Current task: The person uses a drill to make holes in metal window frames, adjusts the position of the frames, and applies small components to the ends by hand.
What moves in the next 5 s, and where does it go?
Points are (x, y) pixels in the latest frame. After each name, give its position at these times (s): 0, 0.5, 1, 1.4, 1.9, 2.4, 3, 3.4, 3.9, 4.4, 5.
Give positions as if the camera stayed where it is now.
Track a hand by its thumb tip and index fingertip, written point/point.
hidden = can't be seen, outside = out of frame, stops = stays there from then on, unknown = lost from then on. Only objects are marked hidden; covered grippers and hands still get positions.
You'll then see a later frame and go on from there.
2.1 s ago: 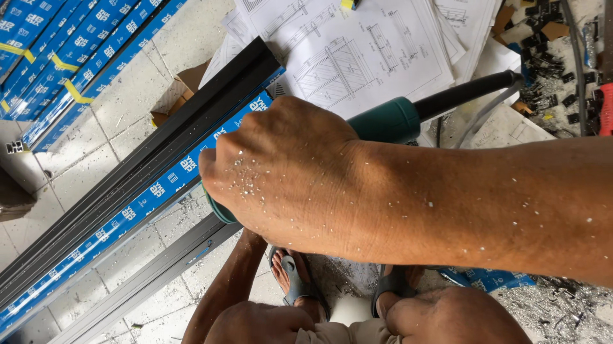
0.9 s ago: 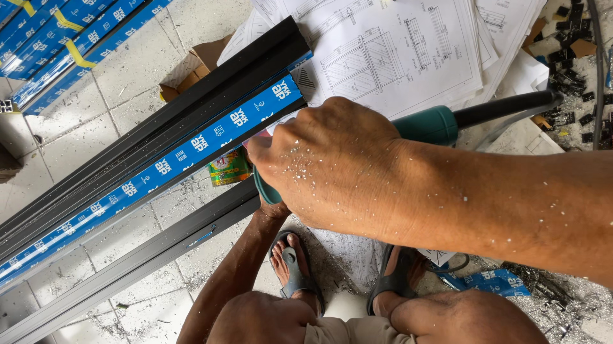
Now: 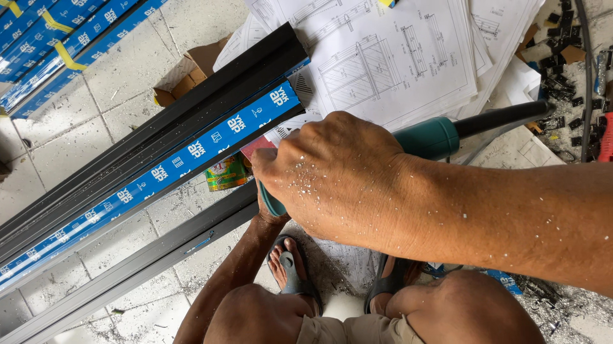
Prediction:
teal corded electric drill: (412, 140) (412, 140) (407, 141) (403, 140) (480, 128) (527, 205) (500, 231) (500, 231) (499, 229) (499, 224) (502, 222)
short aluminium profile jig with yellow tape: hidden hidden hidden hidden hidden (297, 179) (298, 175) (292, 175) (283, 176) (286, 176) (262, 177)
right hand: (307, 180)/(271, 150) (309, 183)/(281, 169) (306, 187)/(283, 176) (306, 185)/(279, 178) (322, 199)/(298, 151) (562, 219)/(536, 194) (523, 238)/(478, 228) (524, 238)/(486, 222) (520, 237)/(483, 220) (519, 234)/(482, 214) (516, 231)/(479, 211)

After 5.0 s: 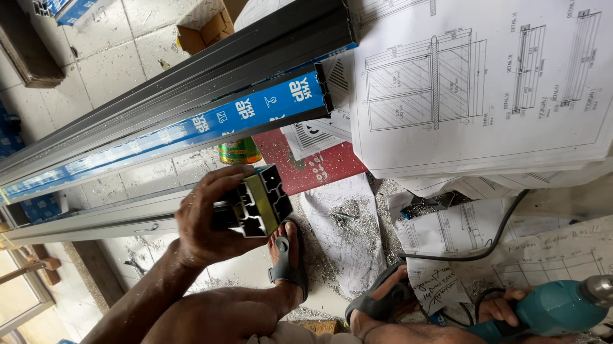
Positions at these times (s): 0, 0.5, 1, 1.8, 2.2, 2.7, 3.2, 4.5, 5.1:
teal corded electric drill: (556, 308) (556, 305) (555, 304) (544, 296) (542, 295) (535, 297) (533, 301) stops
short aluminium profile jig with yellow tape: (259, 203) (297, 177) (190, 171) (283, 121) (302, 126) (310, 125) (314, 122) stops
long black frame profile with blue film: (177, 132) (177, 132) (177, 132) (177, 132) (173, 145) (168, 149) (163, 152) stops
left hand: (276, 225)/(242, 179) (311, 192)/(290, 157) (223, 185)/(166, 150) (301, 142)/(273, 96) (318, 149)/(296, 99) (327, 152)/(303, 91) (327, 146)/(307, 90) (328, 145)/(313, 96) (328, 143)/(312, 95)
right hand: (569, 326)/(531, 280) (570, 334)/(536, 285) (571, 331)/(530, 288) (570, 323)/(517, 284) stops

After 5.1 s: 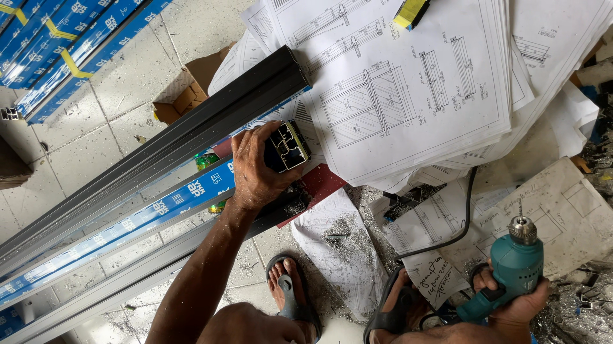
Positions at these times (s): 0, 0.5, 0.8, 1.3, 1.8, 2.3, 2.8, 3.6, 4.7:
teal corded electric drill: (515, 267) (534, 271) (484, 261) (284, 220) (231, 215) (230, 202) (229, 204) (246, 195) (212, 173)
long black frame profile with blue film: (144, 217) (136, 224) (116, 237) (101, 245) stops
right hand: (545, 278)/(494, 254) (569, 281)/(515, 268) unknown

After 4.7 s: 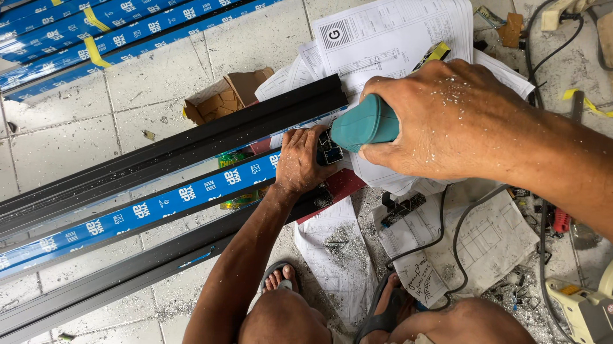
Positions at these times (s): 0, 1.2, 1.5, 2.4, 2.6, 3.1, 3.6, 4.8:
teal corded electric drill: (364, 125) (353, 123) (354, 124) (347, 128) (349, 128) (478, 195) (467, 249) (442, 250)
short aluminium profile jig with yellow tape: (329, 148) (328, 151) (328, 151) (329, 152) (327, 152) (325, 148) (288, 152) (277, 124)
long black frame profile with blue film: (153, 207) (149, 207) (149, 206) (153, 207) (153, 207) (148, 207) (137, 214) (137, 214)
long black frame profile: (161, 157) (161, 157) (161, 157) (161, 157) (161, 157) (161, 157) (161, 157) (129, 184)
left hand: (339, 164)/(326, 129) (340, 164)/(326, 129) (341, 163)/(326, 130) (342, 163)/(325, 128) (343, 162)/(324, 128) (337, 167)/(323, 129) (298, 169)/(283, 133) (291, 142)/(275, 107)
right hand: (376, 148)/(370, 119) (362, 145)/(359, 116) (361, 146)/(361, 117) (352, 149)/(358, 130) (354, 149)/(364, 135) (487, 240)/(501, 173) (469, 272)/(491, 240) (448, 272)/(463, 242)

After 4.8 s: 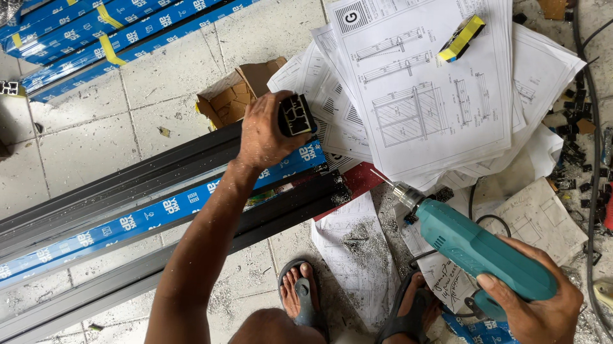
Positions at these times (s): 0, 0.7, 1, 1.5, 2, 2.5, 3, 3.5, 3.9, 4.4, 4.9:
teal corded electric drill: (479, 248) (475, 241) (472, 239) (471, 241) (469, 234) (467, 234) (466, 236) (465, 234) (463, 233) (463, 230) (487, 189)
long black frame profile: (148, 180) (173, 155) (181, 149) (191, 143) (196, 138) (198, 137) (200, 138) (197, 139) (195, 139) (193, 140) (158, 163)
right hand: (487, 274)/(504, 241) (480, 264)/(498, 226) (479, 262)/(494, 225) (477, 265)/(489, 224) (477, 258)/(490, 216) (472, 255)/(486, 217) (474, 259)/(482, 222) (471, 256)/(482, 220) (471, 257)/(482, 216) (470, 252)/(481, 217) (504, 233)/(491, 170)

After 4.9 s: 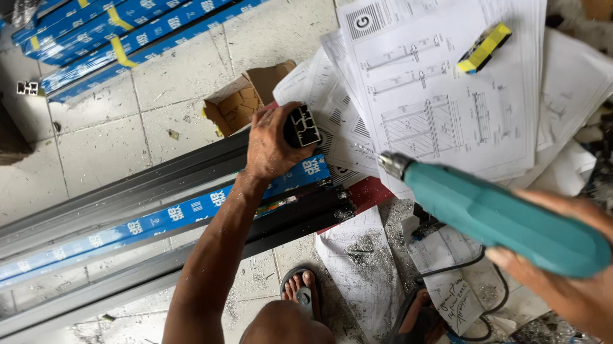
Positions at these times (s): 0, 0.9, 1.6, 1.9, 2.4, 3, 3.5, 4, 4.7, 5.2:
teal corded electric drill: (498, 218) (298, 132) (286, 129) (287, 129) (288, 128) (277, 132) (293, 92) (289, 97) (290, 92) (294, 92)
long black frame profile: (155, 183) (140, 192) (142, 190) (141, 191) (139, 189) stops
right hand: (512, 267)/(504, 196) (295, 168)/(332, 121) (286, 156)/(315, 114) (290, 155)/(306, 112) (291, 155)/(300, 110) (278, 156)/(292, 123) (296, 129)/(317, 81) (286, 128)/(319, 80) (290, 119)/(308, 72) (295, 122)/(310, 65)

